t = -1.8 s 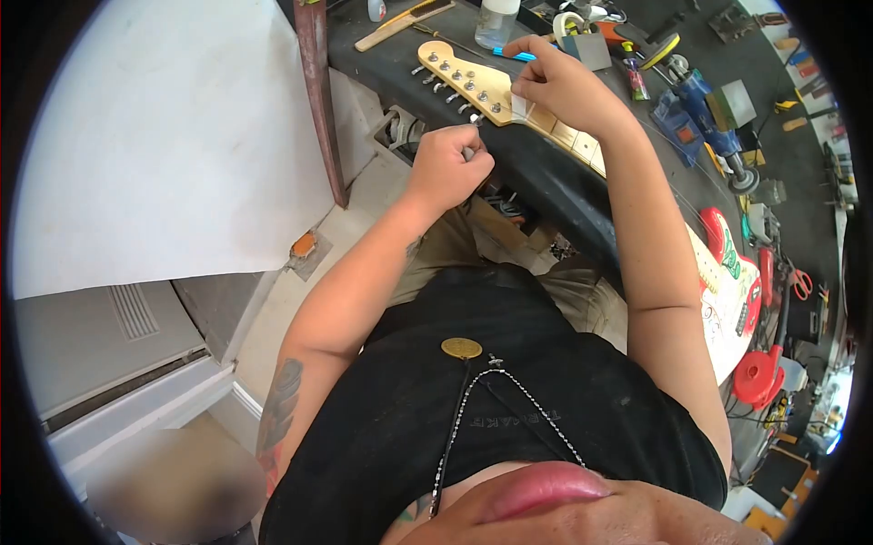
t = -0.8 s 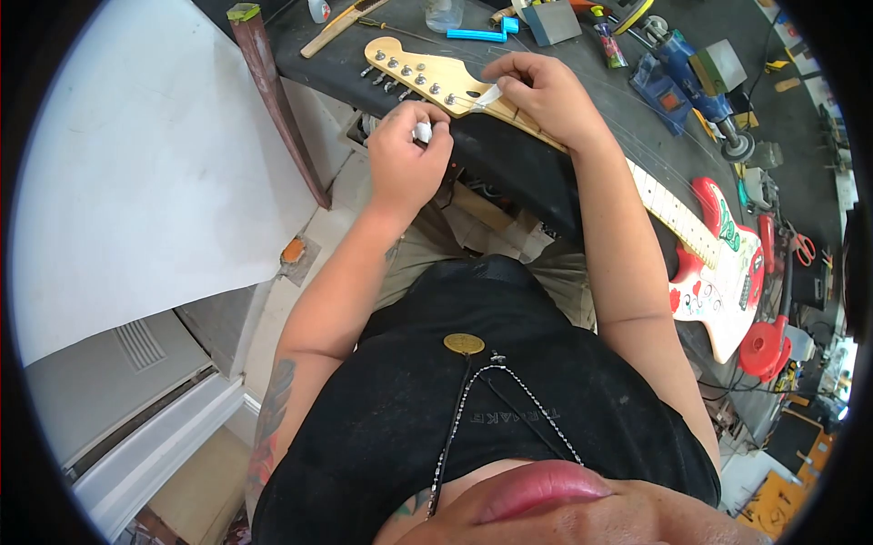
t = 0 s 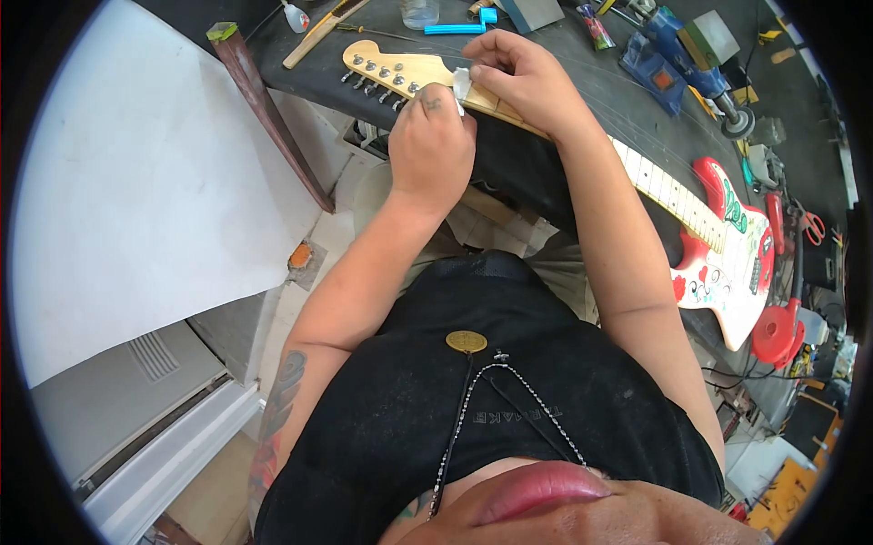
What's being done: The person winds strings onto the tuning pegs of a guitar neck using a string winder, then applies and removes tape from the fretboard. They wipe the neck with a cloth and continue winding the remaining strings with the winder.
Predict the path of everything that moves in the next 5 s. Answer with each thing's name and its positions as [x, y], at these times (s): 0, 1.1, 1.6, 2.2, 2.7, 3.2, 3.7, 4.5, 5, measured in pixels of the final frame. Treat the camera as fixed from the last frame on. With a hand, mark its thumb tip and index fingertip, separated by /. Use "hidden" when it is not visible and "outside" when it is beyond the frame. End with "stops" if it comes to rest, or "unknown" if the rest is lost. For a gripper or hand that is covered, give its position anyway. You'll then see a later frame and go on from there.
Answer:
strip of masking tape: [461, 82] [418, 128] [443, 139] [493, 213] [466, 137] [366, 15] hidden hidden hidden
crumpled wad of masking tape: [460, 108] hidden [439, 140] [486, 212] [461, 136] [366, 15] hidden hidden hidden
left hand: [462, 112]/[448, 102] [422, 121]/[447, 108] [423, 149]/[439, 134] [479, 209]/[490, 194] [465, 118]/[468, 109] [362, 15]/outside [482, 139]/[498, 111] [478, 136]/[485, 110] [484, 135]/[486, 104]
right hand: [472, 73]/[468, 53] [436, 131]/[425, 112] [460, 185]/[456, 170] [501, 228]/[504, 210] [540, 221]/[567, 207] [533, 215]/[549, 216] [544, 202]/[555, 194] [555, 174]/[558, 146] [555, 171]/[557, 143]

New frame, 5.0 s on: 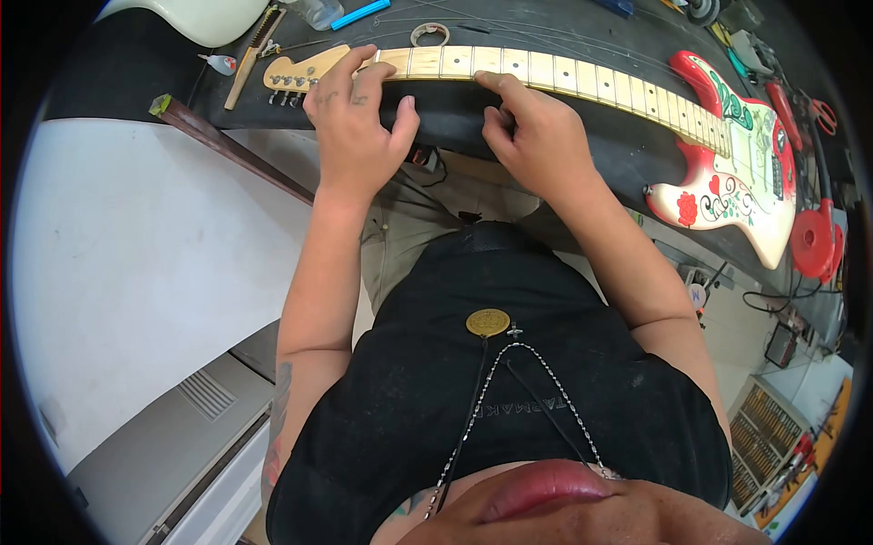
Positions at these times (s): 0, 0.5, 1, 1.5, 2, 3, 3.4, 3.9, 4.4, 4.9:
steel guitar string: [525, 34] [525, 34] [525, 34] [525, 34] outside outside outside outside [408, 12] [386, 56]
left hand: [407, 102]/[394, 72] [403, 106]/[396, 71] [401, 109]/[399, 66] [402, 113]/[400, 65] [354, 125]/[341, 90] [373, 43]/[369, 25] outside outside [324, 21]/outside [315, 83]/[308, 69]
right hand: [494, 111]/[483, 81] [502, 126]/[494, 83] [783, 183]/[785, 180] [787, 175]/[788, 173] outside outside outside outside [435, 7]/outside [373, 49]/[375, 46]

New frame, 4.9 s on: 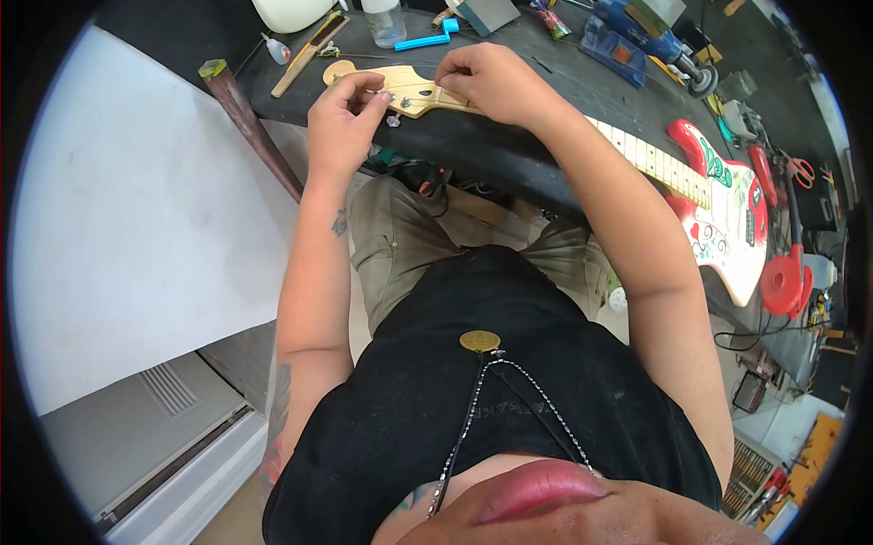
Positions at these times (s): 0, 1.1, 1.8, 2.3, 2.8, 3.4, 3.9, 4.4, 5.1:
steel guitar string: [416, 87] [401, 91] [401, 90] [401, 86] [406, 84] [375, 93] [373, 88] [380, 94] [385, 103]
left hand: [384, 94]/[380, 79] [381, 94]/[365, 94] [377, 89]/[362, 92] [380, 89]/[364, 86] [384, 89]/[367, 88] [379, 103]/[380, 95] [385, 97]/[382, 95] [384, 101]/[382, 96] [383, 52]/[384, 40]
right hand: [445, 78]/[443, 76] [443, 86]/[440, 84] [445, 89]/[440, 85] [450, 81]/[445, 77] [447, 72]/[448, 74] [402, 90]/[395, 86] [404, 84]/[402, 79] [404, 90]/[408, 92] [411, 98]/[406, 90]

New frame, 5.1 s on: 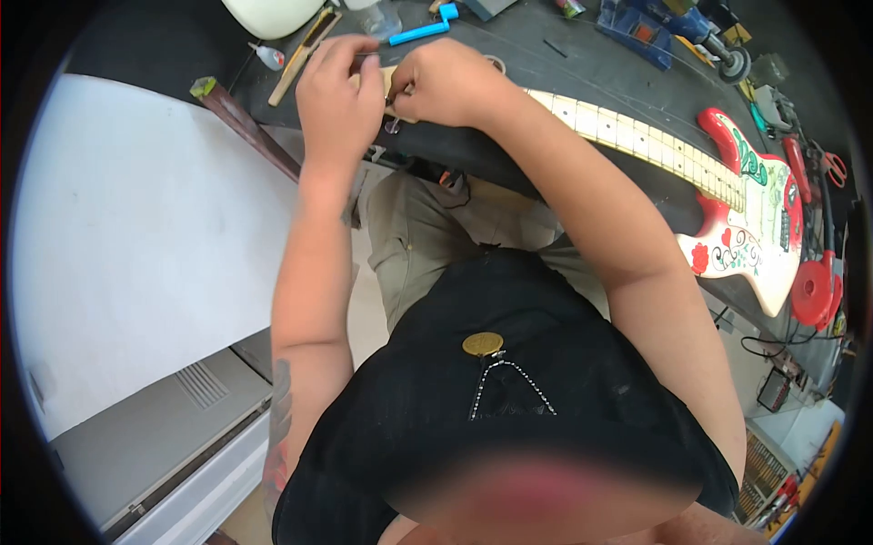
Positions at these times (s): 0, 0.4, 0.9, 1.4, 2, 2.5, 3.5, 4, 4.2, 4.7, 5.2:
blue string winder: [423, 30] [445, 18] [352, 43] [344, 145] [344, 143] [353, 141] [343, 144] [355, 152] [361, 154] [355, 142] [340, 141]
left hand: [364, 56]/[363, 41] [417, 29]/[417, 28] [333, 48]/[337, 43] [355, 143]/[355, 135] [352, 150]/[358, 152] [362, 155]/[371, 162] [361, 153]/[362, 158] [366, 160]/[362, 164] [371, 167]/[362, 172] [362, 159]/[357, 172] [347, 148]/[344, 158]
right hand: [404, 100]/[400, 91] [411, 98]/[396, 93] [409, 98]/[398, 94] [412, 96]/[399, 92] [404, 110]/[391, 105] [405, 105]/[391, 102] [401, 101]/[385, 98] [399, 102]/[383, 99] [399, 101]/[382, 97] [439, 123]/[409, 96] [447, 114]/[429, 98]

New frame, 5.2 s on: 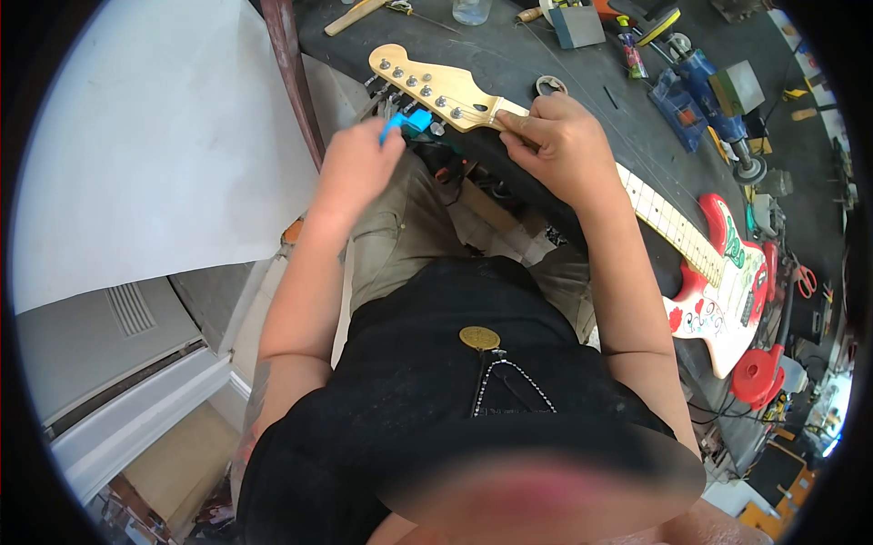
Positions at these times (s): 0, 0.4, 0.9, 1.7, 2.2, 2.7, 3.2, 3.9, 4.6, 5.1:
blue string winder: [400, 123] [415, 137] [405, 125] [414, 133] [409, 131] [419, 153] [422, 141] [424, 133] [424, 136] [420, 143]
steel guitar string: [477, 112] [477, 112] [476, 112] [470, 111] [469, 114] [473, 114] [472, 114] [472, 113] [459, 100] [450, 98]
left hand: [397, 131]/[386, 139] [408, 145]/[394, 156] [406, 140]/[395, 152] [411, 146]/[398, 160] [405, 147]/[393, 155] [424, 138]/[434, 117] [423, 119]/[437, 102] [430, 114]/[439, 102] [427, 113]/[438, 102] [424, 115]/[433, 102]
right hand: [512, 136]/[503, 115] [512, 136]/[502, 115] [511, 140]/[502, 117] [490, 129]/[461, 100] [491, 130]/[455, 104] [492, 132]/[455, 104] [491, 131]/[456, 101] [488, 129]/[466, 106] [483, 109]/[477, 103] [473, 99]/[466, 97]

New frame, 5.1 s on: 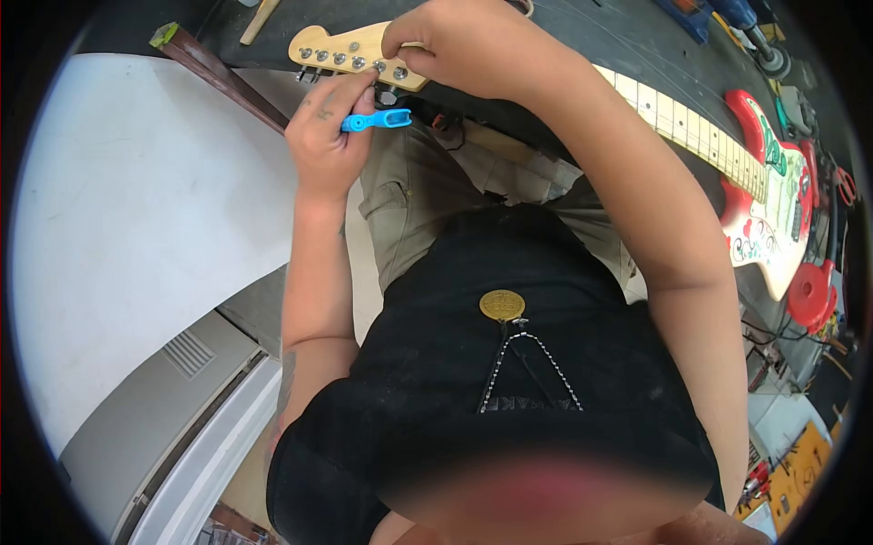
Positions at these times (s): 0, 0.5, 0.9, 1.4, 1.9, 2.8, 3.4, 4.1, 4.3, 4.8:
blue string winder: [375, 120] [378, 120] [376, 107] [377, 105] [348, 122] [361, 107] [367, 115] [363, 116] [369, 114] [384, 145]
left hand: [368, 87]/[372, 70] [371, 86]/[373, 70] [375, 82]/[374, 69] [372, 91]/[366, 69] [350, 129]/[346, 130] [365, 133]/[362, 117] [376, 142]/[366, 106] [368, 142]/[357, 121] [367, 138]/[362, 116] [377, 106]/[369, 93]
right hand: [413, 49]/[406, 50] [415, 53]/[425, 56] [409, 49]/[418, 53] [399, 57]/[393, 52] stops

